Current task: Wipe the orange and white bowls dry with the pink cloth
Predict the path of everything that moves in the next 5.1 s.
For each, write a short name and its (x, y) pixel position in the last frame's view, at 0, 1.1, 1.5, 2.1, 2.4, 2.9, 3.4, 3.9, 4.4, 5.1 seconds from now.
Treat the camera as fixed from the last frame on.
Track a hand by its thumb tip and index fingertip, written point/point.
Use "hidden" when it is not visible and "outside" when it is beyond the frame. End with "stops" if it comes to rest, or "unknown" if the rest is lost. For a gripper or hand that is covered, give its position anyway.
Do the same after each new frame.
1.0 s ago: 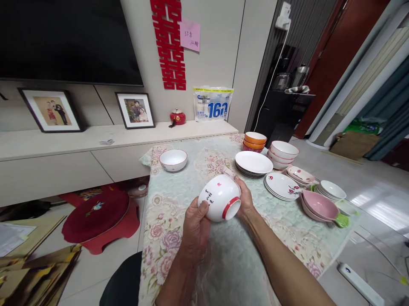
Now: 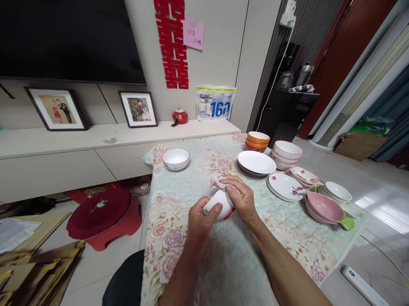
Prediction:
white bowl with red rim and floral pattern: (219, 205) (230, 207) (224, 207) (221, 203) (220, 203) (223, 190) (213, 186) (215, 197) (212, 193) (210, 190)
pink cloth: (219, 183) (240, 182) (223, 185) (234, 182) (242, 197) (244, 188) (214, 201) (219, 192) (218, 183) (215, 207)
left hand: (221, 204)/(216, 211) (217, 204)/(220, 208) (220, 203)/(214, 211) (205, 199)/(202, 204) (202, 196)/(205, 193) (207, 191)/(207, 184) (207, 191)/(208, 190) (213, 195)/(213, 187) (219, 197)/(211, 184) (210, 194)/(199, 182)
right hand: (226, 187)/(219, 183) (239, 174)/(238, 187) (233, 183)/(226, 185) (239, 177)/(232, 181) (234, 183)/(230, 187) (239, 176)/(240, 181) (213, 204)/(214, 204) (228, 188)/(225, 174) (215, 203)/(209, 198) (217, 219)/(203, 214)

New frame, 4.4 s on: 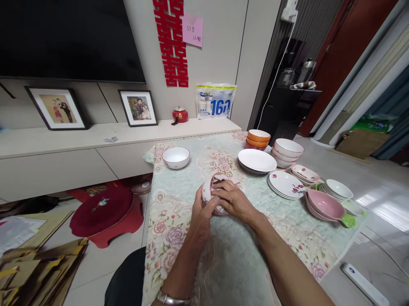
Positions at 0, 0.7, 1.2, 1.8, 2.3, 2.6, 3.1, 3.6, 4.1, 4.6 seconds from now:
pink cloth: (219, 182) (215, 206) (211, 208) (226, 195) (227, 190) (214, 204) (217, 204) (216, 206) (221, 194) (211, 206)
left hand: (219, 195)/(211, 182) (211, 192)/(200, 181) (207, 192)/(196, 181) (209, 190)/(194, 182) (204, 190)/(195, 183) (205, 189)/(198, 182) (209, 191)/(199, 182) (209, 190)/(198, 182) (207, 190)/(199, 182) (202, 189)/(198, 184)
right hand: (215, 201)/(209, 196) (217, 217)/(203, 212) (207, 210)/(201, 208) (211, 210)/(206, 209) (214, 209)/(208, 212) (206, 209)/(204, 206) (210, 207)/(209, 207) (213, 208)/(209, 207) (217, 208)/(210, 209) (216, 209)/(210, 213)

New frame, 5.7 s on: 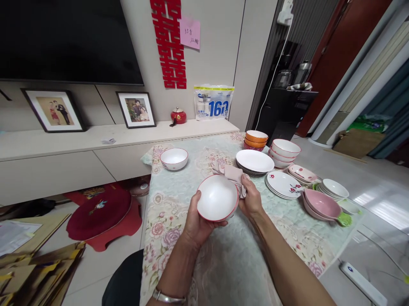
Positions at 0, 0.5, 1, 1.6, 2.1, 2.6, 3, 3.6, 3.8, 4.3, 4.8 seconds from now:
white bowl with red rim and floral pattern: (217, 199) (225, 206) (214, 193) (213, 206) (209, 199) (217, 202) (212, 201) (215, 195) (216, 203) (211, 199) (215, 198)
pink cloth: (233, 176) (234, 180) (235, 185) (216, 190) (221, 214) (221, 183) (225, 184) (226, 175) (219, 184) (226, 213) (223, 179)

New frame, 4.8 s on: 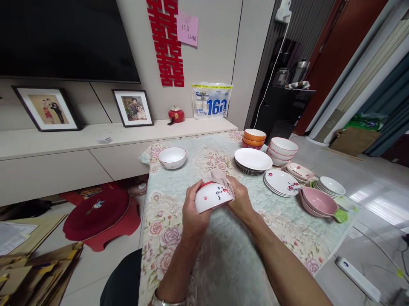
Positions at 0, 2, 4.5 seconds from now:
pink cloth: (221, 178) (226, 184) (230, 202)
left hand: (211, 202)/(203, 181) (215, 202)/(213, 195) (213, 203)/(215, 197)
right hand: (224, 190)/(219, 180) (226, 176)/(214, 181) (221, 195)/(221, 190)

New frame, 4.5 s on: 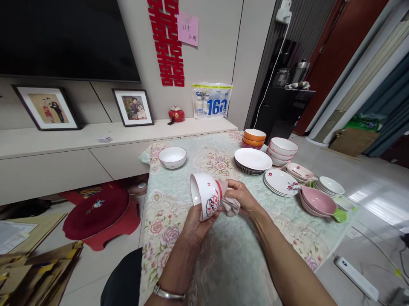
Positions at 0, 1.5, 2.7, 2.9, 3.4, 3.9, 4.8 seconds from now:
white bowl with red rim and floral pattern: (206, 196) (213, 200) (217, 201) (209, 194) (216, 203) (203, 188) (211, 189)
pink cloth: (229, 201) (228, 181) (226, 178) (225, 179) (223, 179) (228, 185) (215, 213)
left hand: (213, 202)/(215, 197) (213, 198)/(207, 192) (215, 195)/(209, 185) (201, 188)/(200, 183) (213, 195)/(207, 184) (197, 188)/(193, 184) (206, 191)/(197, 183)
right hand: (221, 195)/(221, 189) (223, 177)/(216, 181) (227, 186)/(222, 173) (216, 191)/(216, 179) (229, 190)/(220, 174) (233, 177)/(227, 168) (204, 202)/(202, 205)

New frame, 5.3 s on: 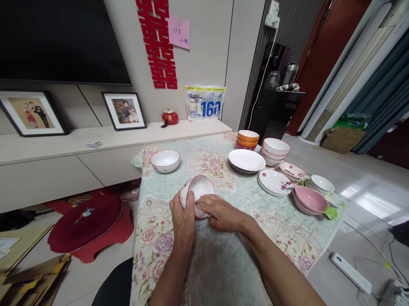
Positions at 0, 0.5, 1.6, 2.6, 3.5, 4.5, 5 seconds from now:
white bowl with red rim and floral pattern: (197, 192) (201, 190) (200, 189) (200, 189) (203, 188) (205, 193) (214, 199)
pink cloth: (201, 212) (206, 202) (203, 212) (204, 209) (209, 205) (227, 200) (236, 198)
left hand: (188, 192)/(186, 189) (198, 194)/(191, 186) (196, 192)/(181, 186) (197, 193)/(186, 183) (200, 193)/(189, 184) (191, 191)/(197, 188) (194, 190)/(201, 190)
right hand: (208, 218)/(194, 219) (198, 206)/(193, 192) (206, 211)/(198, 211) (201, 215)/(194, 210) (201, 208)/(196, 204) (203, 210)/(203, 207) (228, 190)/(221, 183)

